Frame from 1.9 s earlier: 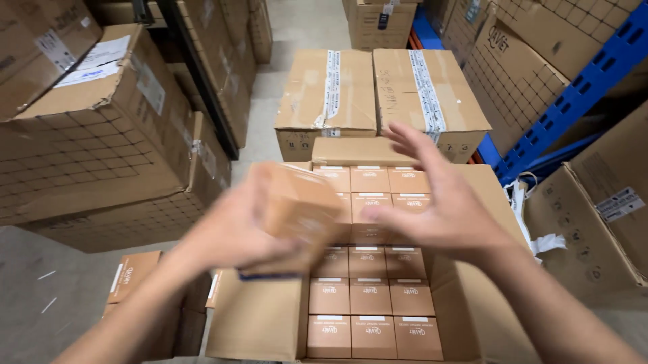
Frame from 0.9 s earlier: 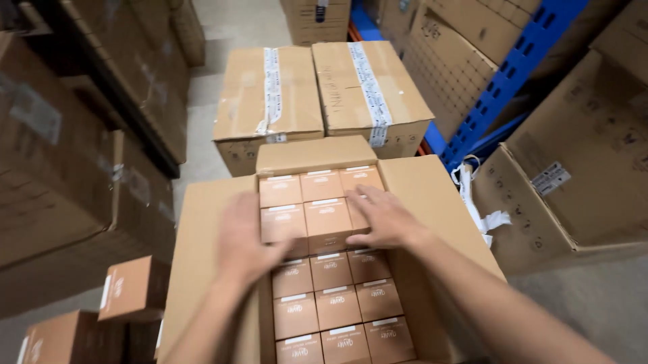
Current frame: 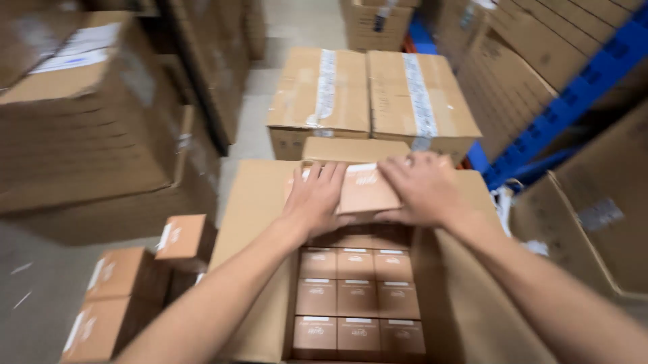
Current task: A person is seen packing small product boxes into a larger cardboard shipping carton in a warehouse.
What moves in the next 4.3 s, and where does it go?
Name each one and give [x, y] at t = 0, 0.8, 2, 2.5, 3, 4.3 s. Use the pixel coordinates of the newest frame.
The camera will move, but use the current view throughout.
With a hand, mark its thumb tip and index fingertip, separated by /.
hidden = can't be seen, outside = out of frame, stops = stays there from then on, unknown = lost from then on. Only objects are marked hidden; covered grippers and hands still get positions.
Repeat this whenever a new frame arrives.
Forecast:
row of three orange coffee boxes: [367, 190] outside outside stops
row of three orange coffee boxes: [359, 184] [359, 184] [359, 184] [359, 184] [359, 184] [347, 176]
left hand: [347, 225]/[341, 168] outside outside outside [221, 286]/[227, 247] [327, 214]/[330, 158]
right hand: [377, 221]/[378, 165] outside outside [285, 237]/[279, 195] [394, 200]/[398, 172] [372, 213]/[352, 147]

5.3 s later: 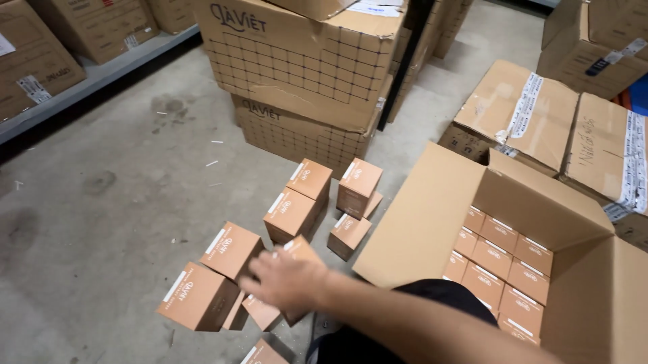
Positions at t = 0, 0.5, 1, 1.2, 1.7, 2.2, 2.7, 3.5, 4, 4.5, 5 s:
row of three orange coffee boxes: [271, 298] [260, 286] [314, 273] hidden hidden hidden hidden hidden hidden hidden hidden
small orange coffee box: [463, 314] [463, 314] [463, 314] [463, 314] [463, 314] [463, 314] [463, 314] [463, 314] [463, 314] [472, 314] [497, 307]
small orange coffee box: [514, 342] [514, 342] [514, 342] [514, 342] [514, 342] [514, 342] [514, 342] [514, 342] [514, 342] [512, 343] [546, 330]
right hand: [279, 292]/[249, 280] [241, 308]/[232, 308] [476, 230]/[478, 199] [611, 283]/[624, 263] [512, 354]/[512, 339] outside/[495, 358] outside outside [512, 349]/[505, 322] [506, 343]/[500, 316] outside/[535, 305]

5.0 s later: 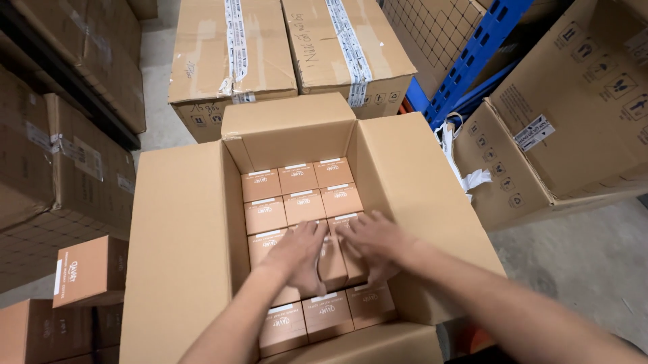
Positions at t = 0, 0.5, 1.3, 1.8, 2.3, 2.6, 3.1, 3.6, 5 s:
small orange coffee box: [320, 258] [309, 221] [304, 226] [304, 226] [310, 224] [310, 225] [303, 228] [271, 162] [253, 186]
small orange coffee box: [358, 248] [353, 214] [357, 218] [357, 218] [357, 218] [357, 218] [353, 220] [398, 138] [349, 173]
small orange coffee box: [328, 315] [328, 315] [324, 304] [319, 277] [313, 287] stops
small orange coffee box: [371, 304] [371, 304] [363, 302] [361, 306] [367, 306] [360, 286] [356, 277] stops
left hand: [321, 291]/[324, 237] [310, 250]/[310, 197] [328, 333]/[331, 286] [313, 303]/[324, 267] [332, 250]/[320, 223] [313, 250]/[309, 215] [310, 259]/[277, 207] [243, 129]/[245, 115] [209, 155]/[259, 156]
right hand: [374, 284]/[340, 232] [365, 232]/[342, 199] [367, 321]/[349, 282] [347, 333]/[350, 293] [347, 333]/[357, 291] [367, 302]/[348, 266] [366, 258]/[350, 209] [410, 131]/[404, 92] [366, 148]/[336, 154]

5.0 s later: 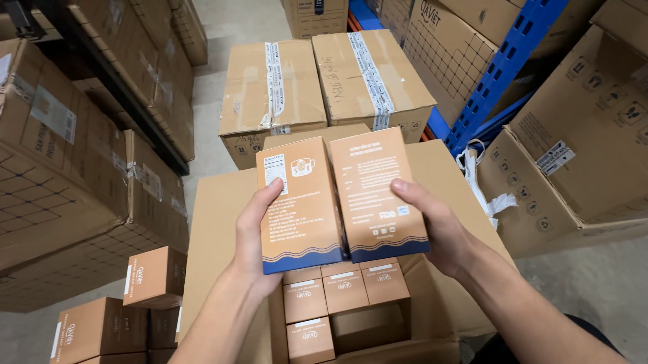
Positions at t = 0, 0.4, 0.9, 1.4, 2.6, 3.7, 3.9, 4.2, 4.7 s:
small orange coffee box: [298, 205] [297, 170] [302, 198] [299, 184] [305, 197] [312, 254] [312, 255] [301, 238] [320, 261]
small orange coffee box: [378, 194] [398, 161] [397, 177] [397, 171] [382, 192] [398, 232] [395, 227] [375, 230] [357, 258]
left hand: [274, 179]/[305, 180] [254, 173]/[284, 169] [282, 174]/[294, 168] [272, 172]/[284, 164] [245, 166]/[305, 165] [320, 294]/[284, 212] [321, 295]/[280, 202] [331, 261]/[275, 236] [329, 295]/[306, 233]
right hand: [392, 174]/[367, 179] [431, 160]/[399, 169] [432, 147]/[386, 162] [431, 145]/[396, 157] [418, 137]/[376, 185] [400, 259]/[424, 173] [392, 267]/[418, 170] [359, 253]/[408, 200] [370, 280]/[359, 231]

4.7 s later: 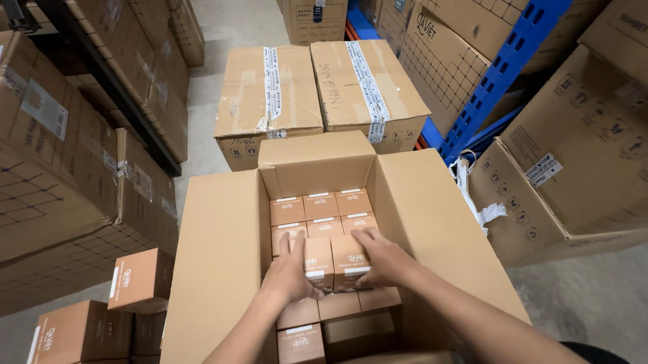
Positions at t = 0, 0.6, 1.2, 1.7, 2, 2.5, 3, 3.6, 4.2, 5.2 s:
small orange coffee box: [315, 263] [308, 240] [304, 204] [322, 178] [307, 187] stops
small orange coffee box: [351, 261] [354, 212] [347, 199] [356, 184] stops
small orange coffee box: [301, 344] [301, 344] [301, 344] [301, 344] [308, 343] [320, 341] [343, 295] [346, 201] [322, 201] [336, 195]
left hand: [323, 297]/[302, 235] [338, 260]/[292, 218] [329, 213]/[294, 192] [312, 176]/[280, 168] [297, 245]/[287, 243] [248, 252]/[238, 237] [279, 246]/[253, 227] [329, 244]/[274, 148] [306, 186]/[281, 140] [296, 195]/[309, 217]
right hand: [364, 283]/[354, 233] [387, 214]/[345, 193] [357, 217]/[355, 173] [344, 257]/[345, 259] unknown

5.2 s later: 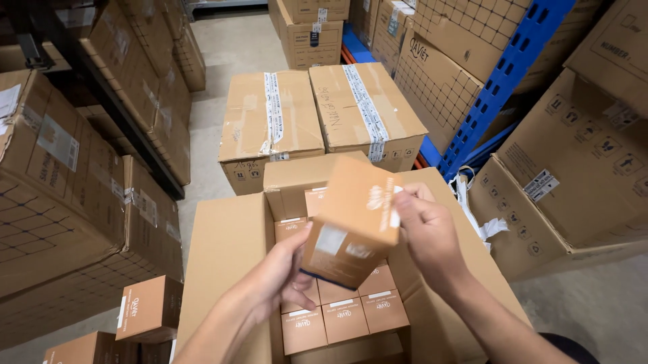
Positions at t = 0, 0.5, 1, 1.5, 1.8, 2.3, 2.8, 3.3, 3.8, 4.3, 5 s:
small orange coffee box: [352, 222] [287, 254] [292, 208] [277, 205] [282, 216] [285, 219] [285, 219] [285, 219] [285, 219] [285, 219] hidden
small orange coffee box: [344, 320] [344, 320] [344, 320] [344, 320] [344, 320] [344, 320] [348, 330] [349, 335] [333, 279] [318, 279] [321, 238]
small orange coffee box: [385, 311] [385, 311] [385, 311] [385, 311] [385, 311] [381, 313] [391, 323] [396, 325] [382, 270] [360, 269] [401, 227]
left hand: [316, 225]/[328, 245] [278, 226]/[304, 220] [247, 222]/[258, 232] [184, 197]/[209, 214] [206, 192]/[219, 209] [283, 232]/[273, 253] [305, 262]/[287, 267] [299, 269]/[282, 271] [322, 349]/[307, 250] [319, 303]/[300, 271] [280, 201]/[318, 199]
right hand: [399, 195]/[414, 237] [279, 338]/[285, 297] [321, 239]/[328, 167] [298, 210]/[270, 174] [289, 212]/[268, 199] [357, 324]/[345, 295] [370, 354]/[358, 304] [366, 362]/[359, 311] [363, 301]/[343, 249] [379, 294]/[367, 256] [416, 176]/[372, 191]

